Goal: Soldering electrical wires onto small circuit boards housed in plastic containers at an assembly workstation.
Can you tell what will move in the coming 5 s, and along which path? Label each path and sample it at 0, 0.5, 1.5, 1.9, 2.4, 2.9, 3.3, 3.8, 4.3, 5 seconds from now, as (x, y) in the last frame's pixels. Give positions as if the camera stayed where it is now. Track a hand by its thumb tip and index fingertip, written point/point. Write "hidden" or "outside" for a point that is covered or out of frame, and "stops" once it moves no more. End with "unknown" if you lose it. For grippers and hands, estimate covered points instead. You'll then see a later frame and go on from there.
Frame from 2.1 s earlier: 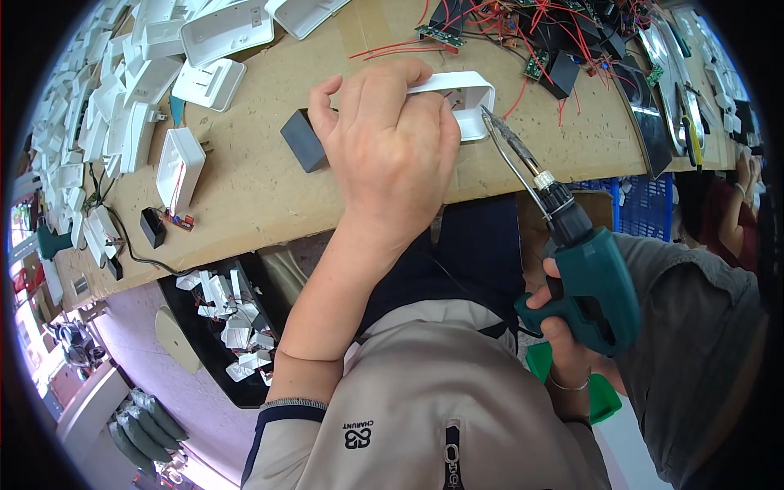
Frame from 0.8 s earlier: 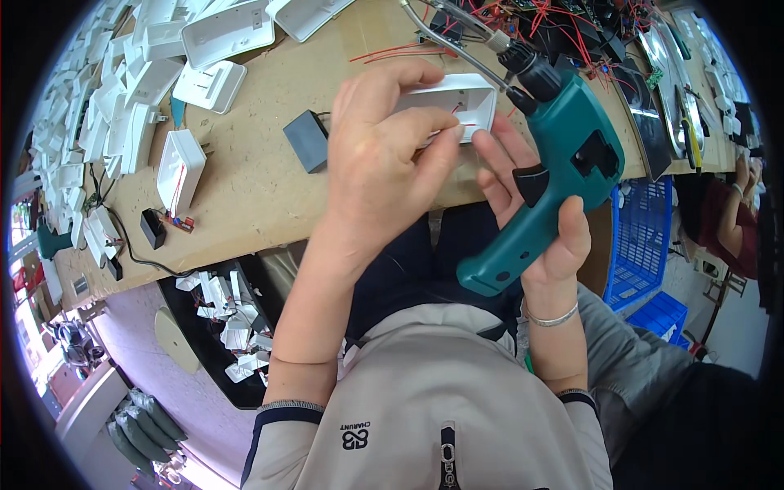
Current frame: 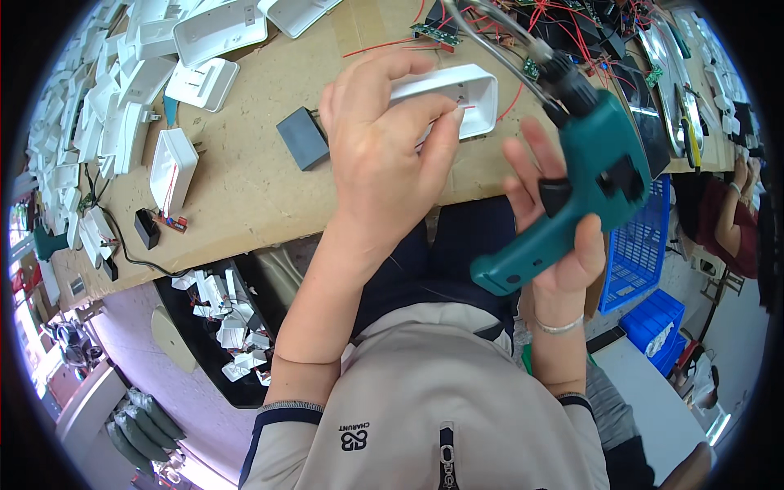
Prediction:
green soldering gun: (597, 157) (557, 127) (581, 155) (606, 278) (583, 245) (581, 237) stops
left hand: (442, 112)/(441, 105) (470, 130)/(470, 118) (435, 106)/(433, 104) (432, 103)/(431, 100) (435, 102)/(434, 99) (436, 104)/(435, 100) (437, 104)/(436, 101) (438, 103)/(436, 101) (438, 103)/(436, 101) (439, 108)/(435, 107)
right hand: (596, 215)/(558, 124) (575, 175)/(518, 105) (588, 216)/(542, 130) (564, 336)/(571, 255) (536, 301)/(561, 233) (533, 293)/(563, 227) (530, 288)/(560, 239) (530, 288)/(571, 223) stops

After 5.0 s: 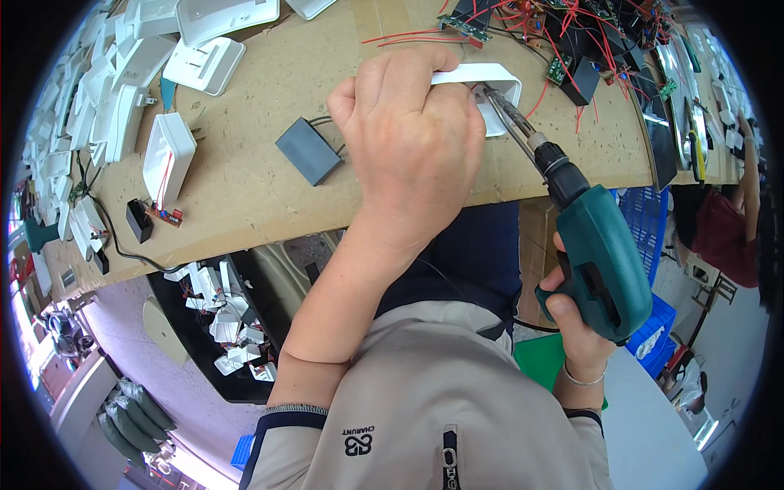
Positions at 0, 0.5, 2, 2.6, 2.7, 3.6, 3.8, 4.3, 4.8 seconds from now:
green soldering gun: (598, 245) (600, 252) (620, 284) (630, 276) (630, 277) (625, 277) (619, 277) (607, 258) (610, 246)
white plastic housing with wired circuit board and capacitor: (464, 100) (464, 100) (461, 99) (452, 92) (450, 91) (450, 86) (453, 93) (470, 102) (471, 102)
left hand: (459, 104)/(455, 103) (459, 104)/(455, 103) (460, 99)/(456, 98) (451, 93)/(451, 90) (450, 92)/(451, 89) (448, 81)/(441, 75) (454, 95)/(451, 89) (465, 102)/(460, 106) (465, 102)/(460, 106)
right hand: (543, 298)/(587, 235) (545, 311)/(585, 238) (566, 337)/(593, 259) (583, 331)/(606, 251) (583, 331)/(606, 251) (579, 331)/(602, 253) (573, 332)/(596, 254) (560, 310)/(584, 243) (559, 302)/(582, 241)

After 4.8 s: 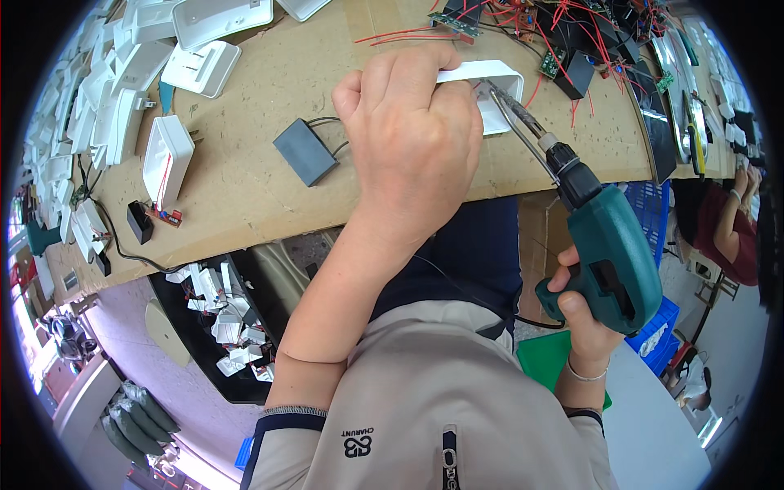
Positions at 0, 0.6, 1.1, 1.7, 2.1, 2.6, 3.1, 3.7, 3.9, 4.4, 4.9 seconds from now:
green soldering gun: (609, 240) (607, 237) (608, 234) (608, 239) (629, 265) (639, 256) (636, 239) (632, 240) (632, 245) (634, 257) (627, 260)
left hand: (459, 99)/(454, 102) (460, 98)/(455, 102) (462, 99)/(456, 103) (458, 98)/(452, 102) (459, 95)/(454, 100) (459, 98)/(457, 88) (453, 88)/(452, 85) (452, 92)/(451, 85) (449, 83)/(445, 75) (456, 93)/(452, 84) (459, 94)/(455, 89)
right hand: (558, 298)/(581, 236) (559, 293)/(589, 228) (559, 296)/(590, 226) (560, 299)/(591, 230) (577, 319)/(604, 242) (609, 311)/(613, 238) (627, 293)/(614, 230) (626, 297)/(607, 232) unknown

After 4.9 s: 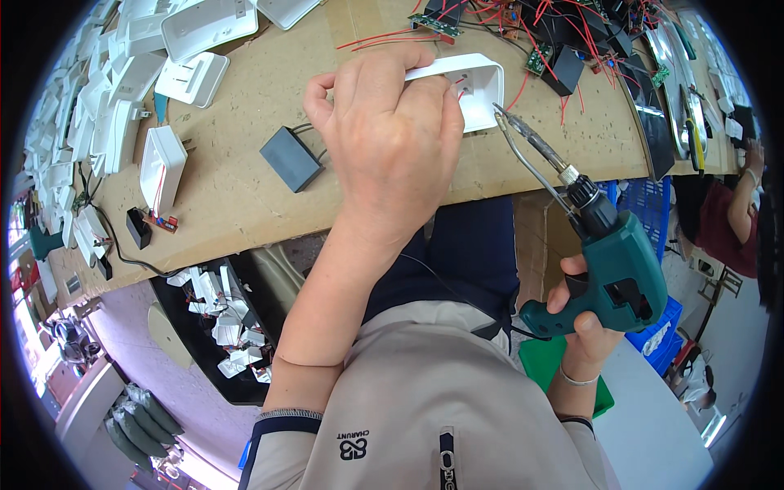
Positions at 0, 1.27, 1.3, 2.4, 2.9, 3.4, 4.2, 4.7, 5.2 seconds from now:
green soldering gun: (621, 261) (611, 232) (610, 232) (610, 234) (610, 238) (635, 266) stops
white plastic housing with wired circuit board and capacitor: (447, 94) (456, 97) (456, 97) (457, 98) (457, 98) (453, 96) (449, 95) (441, 90) (433, 80)
left hand: (442, 96)/(437, 91) (443, 96)/(442, 92) (443, 96)/(442, 93) (443, 97)/(442, 93) (440, 99)/(439, 98) (441, 95)/(440, 92) (442, 95)/(435, 105) (436, 89)/(434, 80) (435, 83)/(423, 68)
right hand: (581, 318)/(598, 241) (560, 294)/(583, 224) (560, 294)/(582, 227) (557, 287)/(574, 269) (560, 297)/(591, 236) (582, 321)/(608, 241) (592, 317)/(615, 240) stops

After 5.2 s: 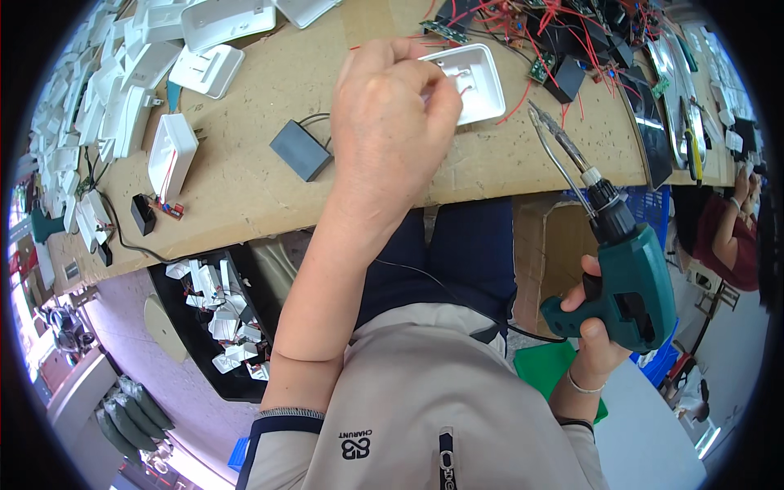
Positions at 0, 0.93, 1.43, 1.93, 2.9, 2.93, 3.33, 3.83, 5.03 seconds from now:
green soldering gun: (633, 274) (627, 303) (614, 298) (597, 296) (664, 320) (663, 319) (653, 326) (651, 314) (624, 201)
white plastic housing with wired circuit board and capacitor: (447, 87) (374, 142) (380, 131) (127, 285) hidden hidden hidden hidden hidden
white plastic housing with wired circuit board and capacitor: (734, 141) (734, 141) (734, 141) (734, 141) (734, 141) (734, 141) (734, 141) hidden (515, 68)
left hand: (449, 89)/(438, 75) (379, 179)/(366, 156) (371, 133)/(368, 125) (132, 314)/(116, 251) (523, 337)/(540, 290) (580, 315)/(595, 274) (715, 133)/(718, 128) (738, 127)/(732, 123) (467, 106)/(476, 85)
right hand: (588, 324)/(613, 252) (569, 352)/(612, 271) (554, 354)/(595, 266) (547, 349)/(582, 265) (646, 329)/(661, 300) (648, 326)/(661, 301) (645, 329)/(650, 314) (644, 314)/(647, 304) (619, 252)/(586, 172)

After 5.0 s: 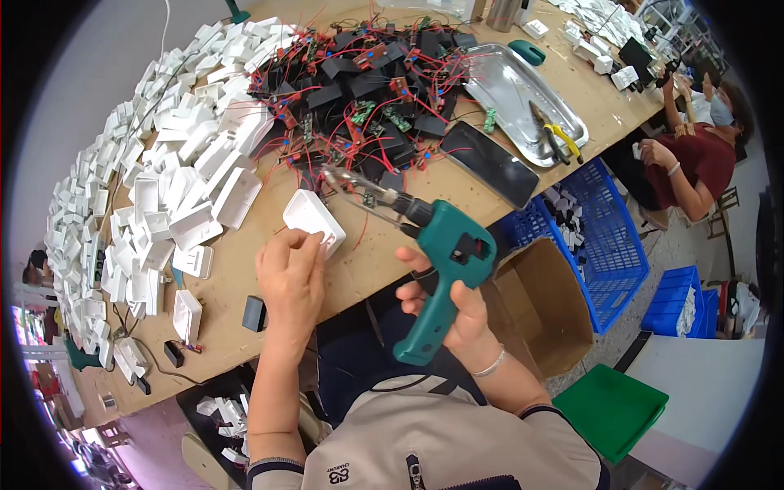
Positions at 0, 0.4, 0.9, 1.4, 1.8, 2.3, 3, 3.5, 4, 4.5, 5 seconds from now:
green soldering gun: (454, 241) (395, 235) (396, 206) (375, 217) (369, 207) (411, 221) (481, 311) (464, 322) (456, 320) (491, 311) (584, 212)
white plastic housing with wired circuit board and capacitor: (314, 223) (292, 231) (273, 240) (272, 245) (273, 244) (285, 239) (285, 243) (292, 240) (292, 242) (289, 241) (297, 234)
left hand: (320, 249)/(316, 235) (302, 208)/(303, 202) (291, 246)/(288, 234) (311, 256)/(313, 239) (312, 259)/(310, 250) (313, 243)/(309, 240) (319, 257)/(312, 257) (343, 271)/(338, 271) (344, 268)/(339, 267) (335, 272)/(329, 267) (324, 269)/(325, 260)
right hand: (461, 280)/(421, 240) (396, 275)/(375, 225) (399, 241)/(379, 194) (376, 251)/(360, 208) (368, 243)/(357, 197) (401, 276)/(394, 216) (446, 357)/(467, 299) (459, 358)/(451, 320) (449, 352)/(443, 318) (484, 345)/(479, 304) (588, 225)/(572, 203)

